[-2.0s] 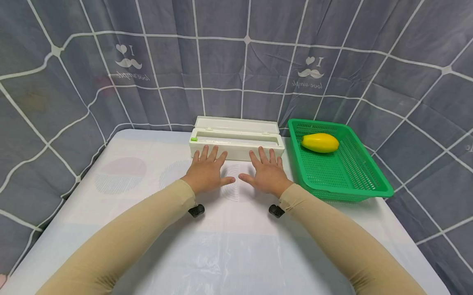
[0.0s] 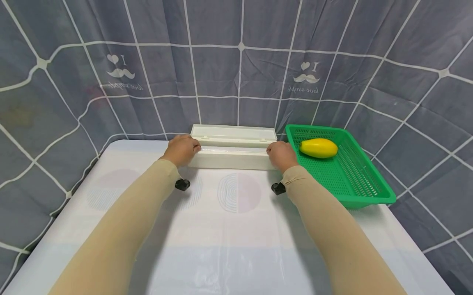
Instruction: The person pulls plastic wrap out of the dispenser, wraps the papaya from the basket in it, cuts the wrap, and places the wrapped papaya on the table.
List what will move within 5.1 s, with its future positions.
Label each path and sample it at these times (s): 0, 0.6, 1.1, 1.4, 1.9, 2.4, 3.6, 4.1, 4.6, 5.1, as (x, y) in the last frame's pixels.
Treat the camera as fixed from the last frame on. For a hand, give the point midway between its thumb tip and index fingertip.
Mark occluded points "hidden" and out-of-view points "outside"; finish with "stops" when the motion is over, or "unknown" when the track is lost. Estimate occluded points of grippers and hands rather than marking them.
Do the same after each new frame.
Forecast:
clear plastic wrap sheet: (234, 151) (234, 150) (235, 150) (235, 148) (236, 145) (237, 142) (239, 135) (241, 130) (242, 124) (242, 122)
left hand: (197, 149) (198, 149) (198, 147) (198, 144) (198, 138) (197, 133) (195, 118) (194, 109) (191, 99) (188, 92)
right hand: (266, 150) (268, 152) (270, 151) (272, 148) (274, 145) (277, 141) (286, 125) (291, 118) (295, 109) (301, 102)

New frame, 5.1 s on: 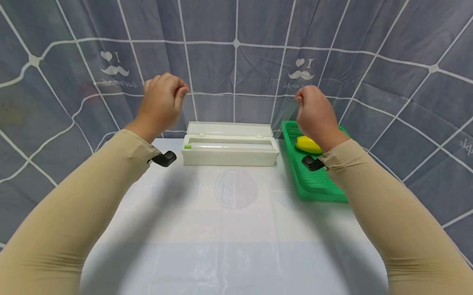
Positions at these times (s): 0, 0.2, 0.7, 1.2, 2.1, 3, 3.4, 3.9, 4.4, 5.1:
clear plastic wrap sheet: (238, 120) (239, 119) (238, 120) (237, 138) (236, 179) (234, 192) (233, 194) stops
left hand: (184, 90) (184, 89) (179, 92) (175, 124) (179, 207) (187, 236) (185, 242) (185, 241) (187, 223) (185, 226)
right hand: (296, 99) (299, 98) (305, 103) (306, 133) (296, 204) (283, 234) (280, 239) (285, 248) (287, 253) (287, 254)

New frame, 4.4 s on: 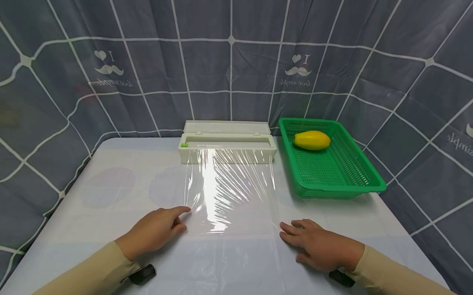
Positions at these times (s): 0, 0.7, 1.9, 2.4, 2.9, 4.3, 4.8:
yellow papaya: (312, 140) (312, 140) (312, 140) (312, 140) (306, 142) (306, 139) (310, 129)
right hand: (285, 250) (285, 251) (314, 142) (309, 131) (310, 140) (312, 139) (315, 130)

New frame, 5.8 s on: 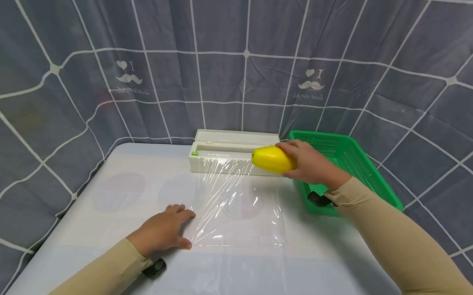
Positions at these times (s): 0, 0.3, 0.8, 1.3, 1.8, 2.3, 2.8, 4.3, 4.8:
yellow papaya: (273, 160) (258, 175) (239, 198) (236, 205) (236, 205) (237, 204) (237, 205) (239, 200) (239, 200)
left hand: (190, 233) (190, 233) (189, 233) (189, 233) (189, 233) (188, 230) (188, 234) (181, 248) (180, 248)
right hand: (277, 161) (261, 177) (242, 197) (238, 204) (239, 204) (240, 203) (240, 203) (279, 246) (279, 242)

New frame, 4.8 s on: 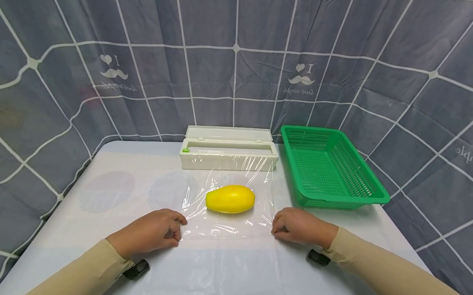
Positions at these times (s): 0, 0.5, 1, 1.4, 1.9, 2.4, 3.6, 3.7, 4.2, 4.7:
clear plastic wrap sheet: (228, 200) (229, 199) (229, 199) (230, 197) (231, 197) (232, 194) (231, 182) (231, 181) (230, 178) (230, 175)
left hand: (173, 247) (174, 245) (172, 244) (172, 235) (176, 244) (175, 234) (175, 203) (176, 200) (180, 185) (183, 176)
right hand: (272, 237) (277, 241) (277, 240) (278, 236) (279, 234) (280, 232) (280, 201) (279, 198) (278, 183) (275, 175)

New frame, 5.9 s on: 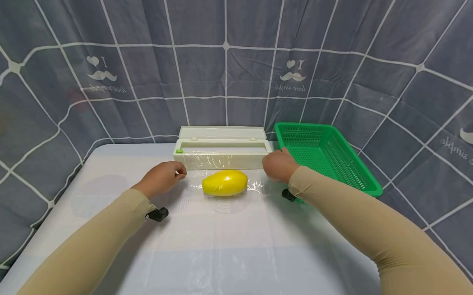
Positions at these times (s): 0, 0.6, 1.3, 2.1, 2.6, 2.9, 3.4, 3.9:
left hand: (181, 178) (182, 176) (206, 177) (212, 183) (215, 184) stops
right hand: (270, 172) (269, 170) (270, 169) (269, 168) (230, 186) (231, 186) (232, 182) (232, 181)

